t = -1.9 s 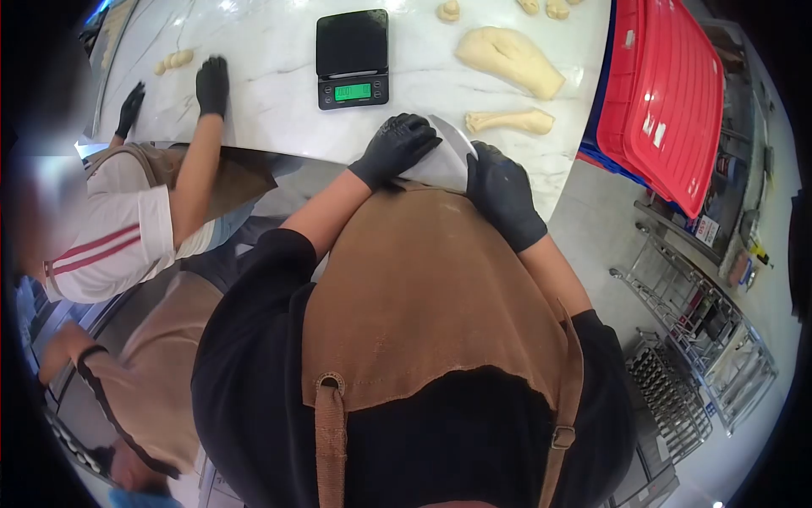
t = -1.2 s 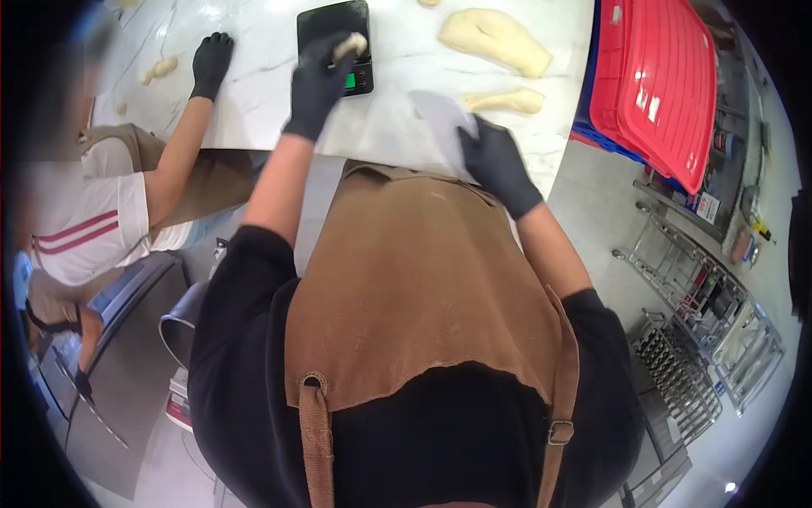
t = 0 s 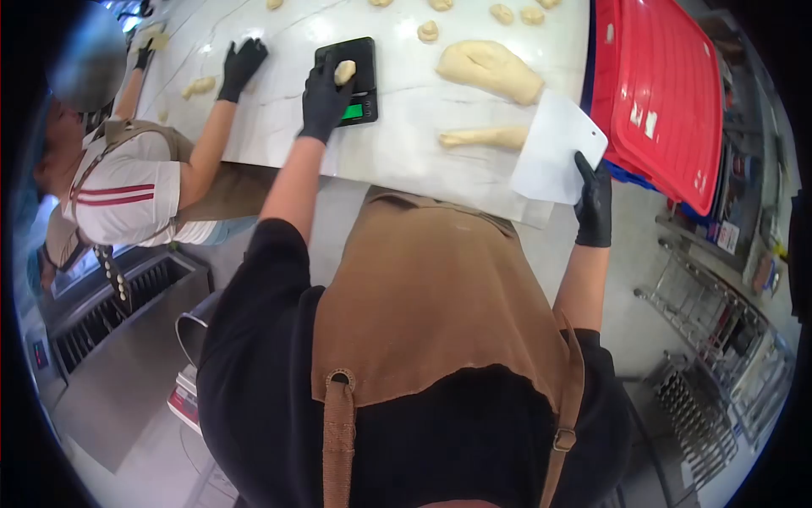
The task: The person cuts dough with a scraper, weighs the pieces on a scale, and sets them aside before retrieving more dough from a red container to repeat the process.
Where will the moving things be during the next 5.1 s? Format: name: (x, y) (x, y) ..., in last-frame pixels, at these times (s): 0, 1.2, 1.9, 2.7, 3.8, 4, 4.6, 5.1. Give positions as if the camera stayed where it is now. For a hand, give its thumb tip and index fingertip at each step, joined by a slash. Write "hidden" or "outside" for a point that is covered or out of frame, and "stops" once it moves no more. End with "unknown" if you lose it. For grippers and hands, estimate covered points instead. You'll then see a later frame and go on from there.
white plastic dough scraper: (557, 149) (424, 119) (503, 129) (529, 140) (484, 103) (457, 94) (454, 146) (504, 125)
narrow strip of dough: (485, 136) (485, 136) (485, 136) (485, 136) (456, 153) (462, 155) hidden hidden
small dough piece: hidden (415, 152) (331, 61) stops
small dough piece: hidden hidden hidden hidden hidden hidden (432, 157) (335, 70)
left hand: (356, 77)/(347, 58) (429, 159)/(417, 146) (480, 138)/(480, 113) (431, 152)/(432, 131) (443, 167)/(442, 156) (442, 169)/(438, 160) (443, 170)/(429, 151) (344, 72)/(329, 43)
right hand: (576, 157)/(576, 140) (439, 112)/(443, 109) (524, 131)/(522, 119) (536, 140)/(541, 129) (498, 97)/(509, 89) (464, 87)/(474, 80) (462, 136)/(467, 127) (516, 123)/(521, 116)

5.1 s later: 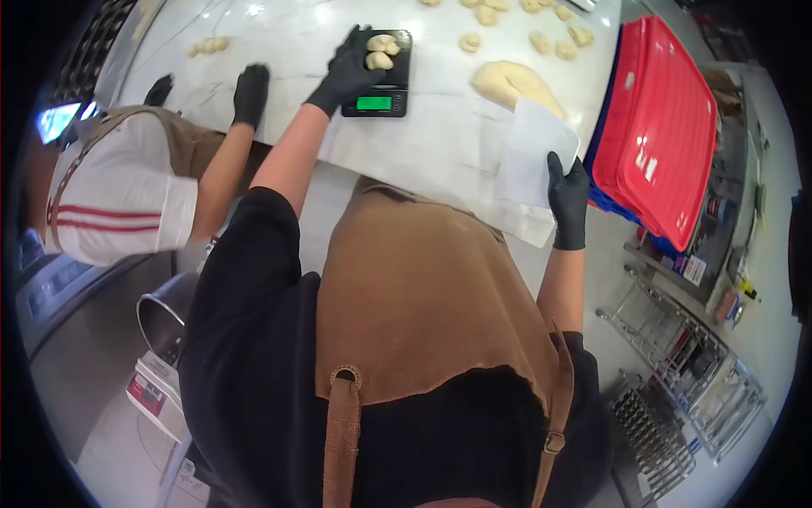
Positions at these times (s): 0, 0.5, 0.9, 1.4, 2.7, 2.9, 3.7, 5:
white plastic dough scraper: (538, 152) (521, 186) (512, 150) (530, 173) (532, 173) (546, 177) (540, 192) (537, 166)
small dough piece: (378, 60) (486, 110) (493, 170) (397, 63) (397, 63) (397, 63) (409, 70) (390, 59)
left hand: (385, 64)/(378, 31) (483, 113)/(487, 103) (497, 160)/(492, 152) (390, 39)/(380, 25) (381, 37)/(394, 19) outside (418, 82)/(424, 64) (520, 175)/(525, 163)
right hand: (551, 153)/(553, 147) (534, 183)/(541, 182) (524, 145)/(530, 140) (544, 169)/(546, 163) (546, 172)/(546, 167) (557, 179)/(558, 173) (552, 196)/(557, 193) (559, 175)/(549, 159)

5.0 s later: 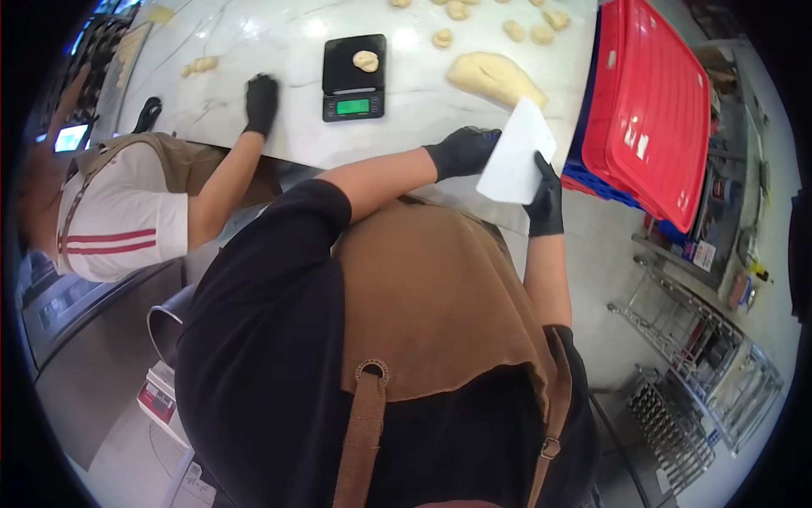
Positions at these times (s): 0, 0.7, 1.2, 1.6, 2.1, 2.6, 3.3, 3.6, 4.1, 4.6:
white plastic dough scraper: (516, 152) (549, 192) (472, 156) (447, 126) (499, 155) (521, 178) (447, 156) (414, 162) (463, 162) (459, 162)
small dough piece: hidden hidden hidden hidden hidden hidden (410, 152) (394, 118) (367, 63) (358, 62)
left hand: (501, 163)/(505, 151) (496, 163)/(503, 129) (427, 118)/(430, 114) (424, 140)/(430, 132) (318, 47)/(323, 39) (324, 60)/(325, 51) (419, 160)/(413, 145) (413, 156)/(414, 146) (367, 76)/(367, 65) (427, 155)/(428, 148)
right hand: (540, 159)/(530, 144) (572, 198)/(563, 182) (488, 147)/(493, 141) (458, 117)/(466, 117) (516, 153)/(523, 148) (542, 179)/(547, 171) (459, 162)/(466, 154) (436, 169)/(437, 166) (474, 165)/(482, 157) (471, 164)/(479, 160)

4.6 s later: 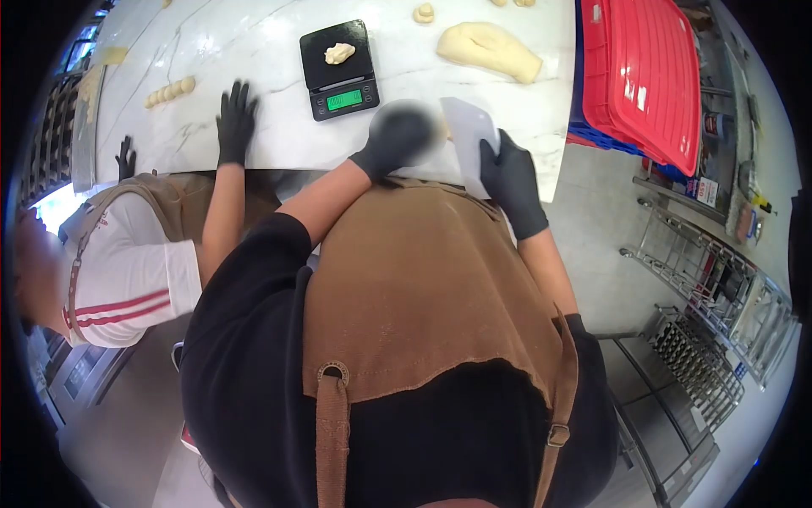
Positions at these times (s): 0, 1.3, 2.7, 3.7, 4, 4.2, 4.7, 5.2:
white plastic dough scraper: (471, 142) (519, 149) (504, 141) (539, 144) (553, 148) (547, 148) (489, 136) (459, 105)
narrow strip of dough: (454, 131) (454, 131) (454, 131) (454, 131) (454, 131) (454, 131) (454, 131) (470, 125)
small dough piece: (339, 53) outside hidden hidden hidden hidden hidden hidden
small dough piece: hidden hidden (456, 144) (340, 55) (340, 55) (340, 55) (413, 79) (449, 130)
left hand: (432, 139)/(432, 130) outside (450, 160)/(446, 143) (459, 130)/(468, 107) (485, 123)/(487, 108) (469, 128)/(472, 94) (401, 88)/(403, 72) (458, 135)/(450, 119)
right hand: (485, 143)/(490, 136) (533, 150)/(535, 142) (511, 130)/(515, 123) (553, 144)/(557, 138) (570, 150)/(572, 141) (563, 151)/(565, 142) (501, 131)/(507, 123) (470, 99)/(479, 94)

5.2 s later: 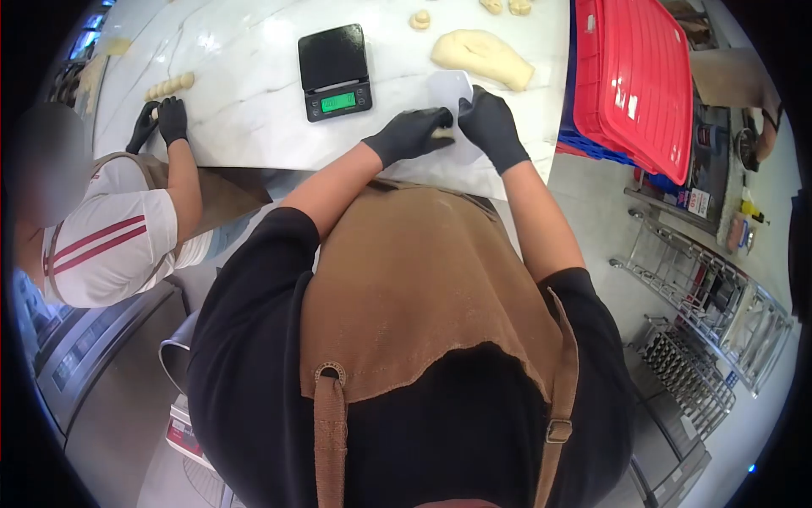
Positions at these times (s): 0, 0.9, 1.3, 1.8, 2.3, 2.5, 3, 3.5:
white plastic dough scraper: (452, 108) (529, 152) (533, 142) (543, 138) (539, 137) (534, 122) (468, 35) (461, 42)
narrow strip of dough: (467, 126) (479, 123) (348, 56) (348, 56) (348, 56) (348, 56) (366, 47) (409, 132)
small dough piece: (441, 132) (324, 44) (288, 14) outside hidden hidden hidden hidden
left hand: (450, 137)/(443, 122) (478, 132)/(482, 109) (339, 43)/(338, 34) outside unknown
right hand: (462, 102)/(472, 98) (546, 150)/(548, 143) (551, 141)/(553, 134) (562, 141)/(564, 132) (560, 139)/(559, 131) (547, 126)/(550, 119) (491, 47)/(481, 40) (472, 33)/(469, 30)

